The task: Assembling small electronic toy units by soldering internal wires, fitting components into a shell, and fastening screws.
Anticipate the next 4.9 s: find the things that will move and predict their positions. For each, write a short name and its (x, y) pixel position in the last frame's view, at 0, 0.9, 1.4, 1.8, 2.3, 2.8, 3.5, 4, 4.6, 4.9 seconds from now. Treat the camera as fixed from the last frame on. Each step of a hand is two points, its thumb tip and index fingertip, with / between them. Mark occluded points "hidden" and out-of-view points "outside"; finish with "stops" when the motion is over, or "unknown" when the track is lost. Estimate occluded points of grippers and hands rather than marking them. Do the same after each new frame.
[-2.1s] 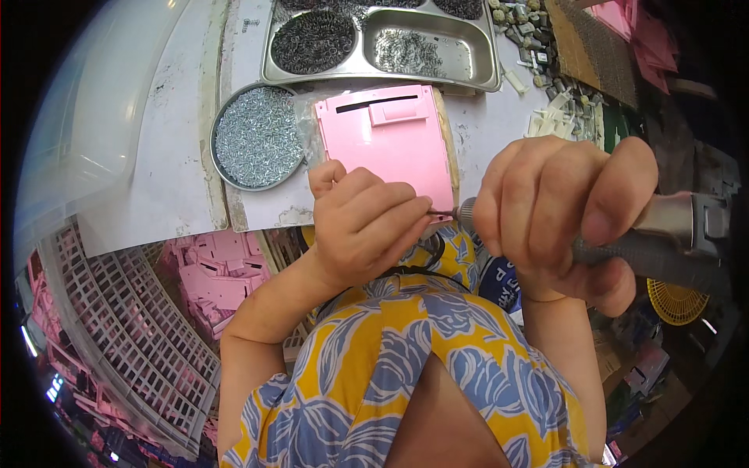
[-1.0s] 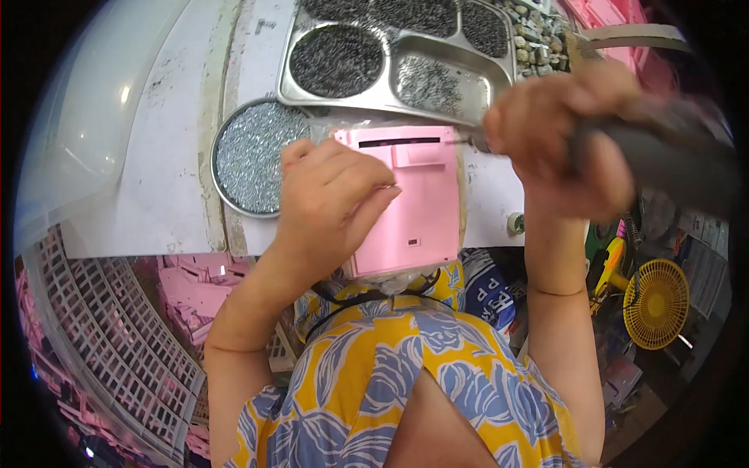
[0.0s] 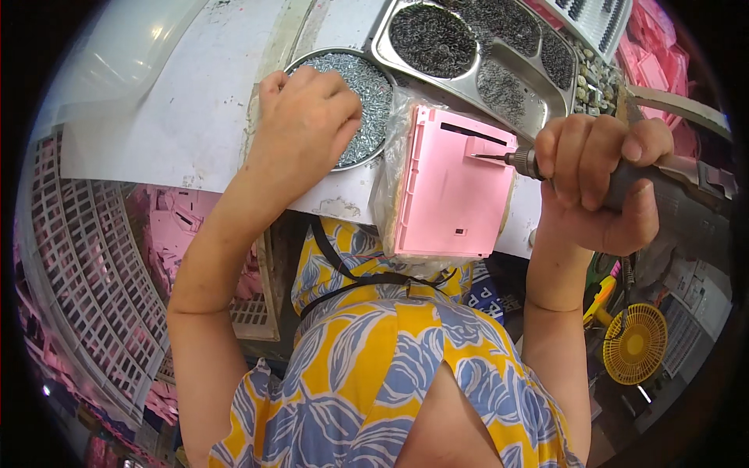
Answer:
gray electric screwdriver: (638, 191) (590, 104) (572, 87) (604, 229) (591, 209) (532, 214) (584, 311) (527, 341) (563, 266) (682, 266)
pink plastic toy shell: (456, 185) (456, 185) (456, 185) (456, 185) (456, 185) (456, 185) (456, 185) (456, 185) (449, 198) (464, 213)
left hand: (354, 119)/(349, 114) (383, 218)/(378, 210) (394, 202)/(395, 194) (419, 190)/(417, 182) (392, 165)/(388, 149) (351, 109)/(351, 102) (413, 224)/(414, 219) (382, 238)/(396, 210) (457, 161)/(465, 132) (471, 169)/(495, 140)
right hand: (651, 202)/(636, 150) (542, 82)/(528, 62) (511, 85)/(497, 49) (599, 269)/(580, 178) (542, 210)/(527, 143) (410, 196)/(452, 166) (563, 354)/(555, 285) (487, 365)/(497, 302) (504, 309)/(487, 264) (724, 332)/(731, 299)

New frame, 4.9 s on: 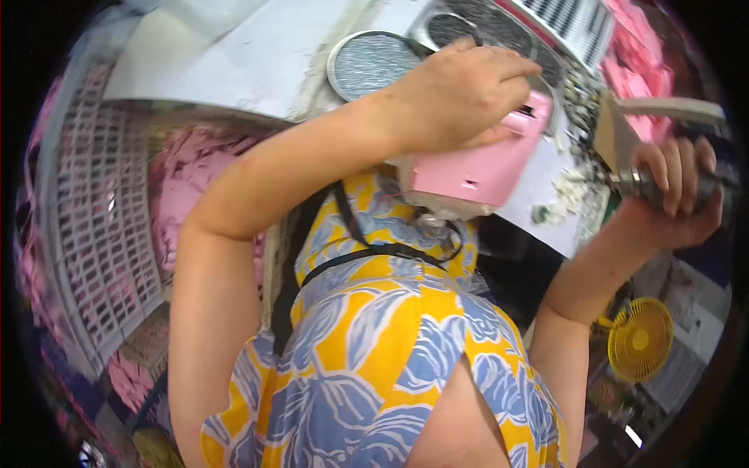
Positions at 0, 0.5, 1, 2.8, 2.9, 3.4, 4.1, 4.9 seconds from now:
gray electric screwdriver: (667, 185) (611, 126) (650, 49) (650, 49) (650, 49) (650, 49) (650, 49) outside
pink plastic toy shell: (482, 150) (201, 231) hidden hidden hidden hidden hidden hidden
left hand: (488, 114)/(504, 86) (198, 249)/(202, 244) (330, 153)/(317, 133) (289, 92)/(285, 84) (289, 91)/(285, 84) (285, 89)/(282, 83) (377, 38)/outside (554, 2)/outside
right hand: (718, 199)/(708, 164) (631, 111)/(623, 86) (625, 276)/(644, 252) (587, 90)/(577, 74) (586, 90)/(576, 74) (587, 87)/(574, 68) (615, 71)/(607, 57) (596, 81)/(586, 71)

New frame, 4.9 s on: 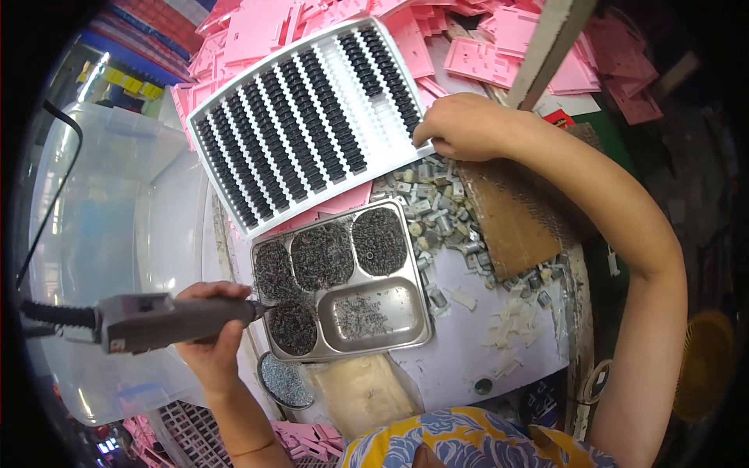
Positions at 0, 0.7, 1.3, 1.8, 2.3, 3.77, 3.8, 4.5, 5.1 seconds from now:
gray electric screwdriver: (176, 321) (156, 331) (155, 327) (157, 330) (154, 338) (155, 344) stops
left hand: (242, 322)/(210, 286) (193, 328)/(166, 304) (197, 321)/(168, 293) (201, 323)/(172, 296) (198, 328)/(172, 302) (198, 335)/(172, 309) stops
right hand: (442, 145)/(424, 144) (437, 114)/(424, 113) (443, 108)/(430, 109) (431, 156)/(429, 151) (427, 150)/(413, 142) (418, 126)/(403, 116) (417, 124)/(401, 113) (422, 131)/(399, 114) (418, 119)/(393, 104)

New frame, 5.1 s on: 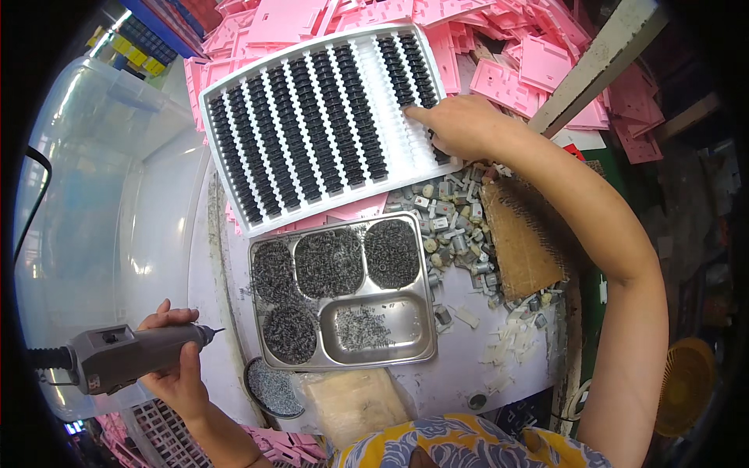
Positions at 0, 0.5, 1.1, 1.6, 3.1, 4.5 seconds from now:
gray electric screwdriver: (143, 352) (163, 285) (375, 395) (405, 268) (341, 238) (341, 238)
left hand: (192, 341)/(162, 310) (227, 292)/(205, 266) (335, 416)/(308, 366) outside/(282, 460) outside outside
right hand: (439, 136)/(416, 117) (445, 133)/(404, 105) (329, 388)/(316, 305) (359, 302)/(374, 229) outside/(410, 444) (415, 464)/(393, 432)

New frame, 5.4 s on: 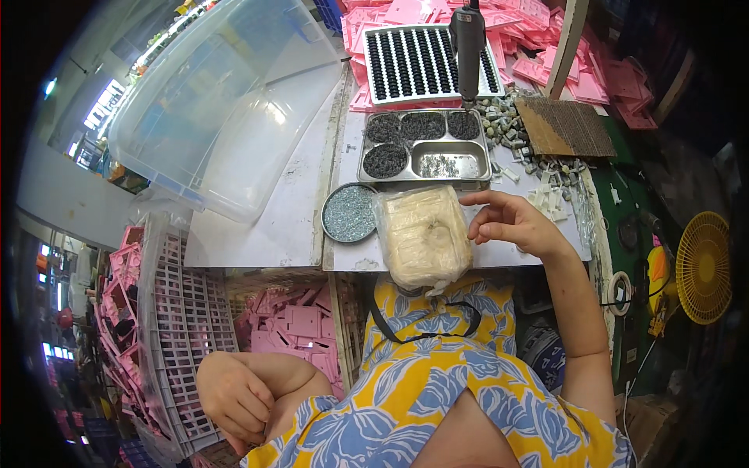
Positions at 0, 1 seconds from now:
left hand: (243, 451)/(261, 441) (216, 282)/(187, 282)
right hand: (480, 231)/(463, 202) (455, 234)/(437, 201)

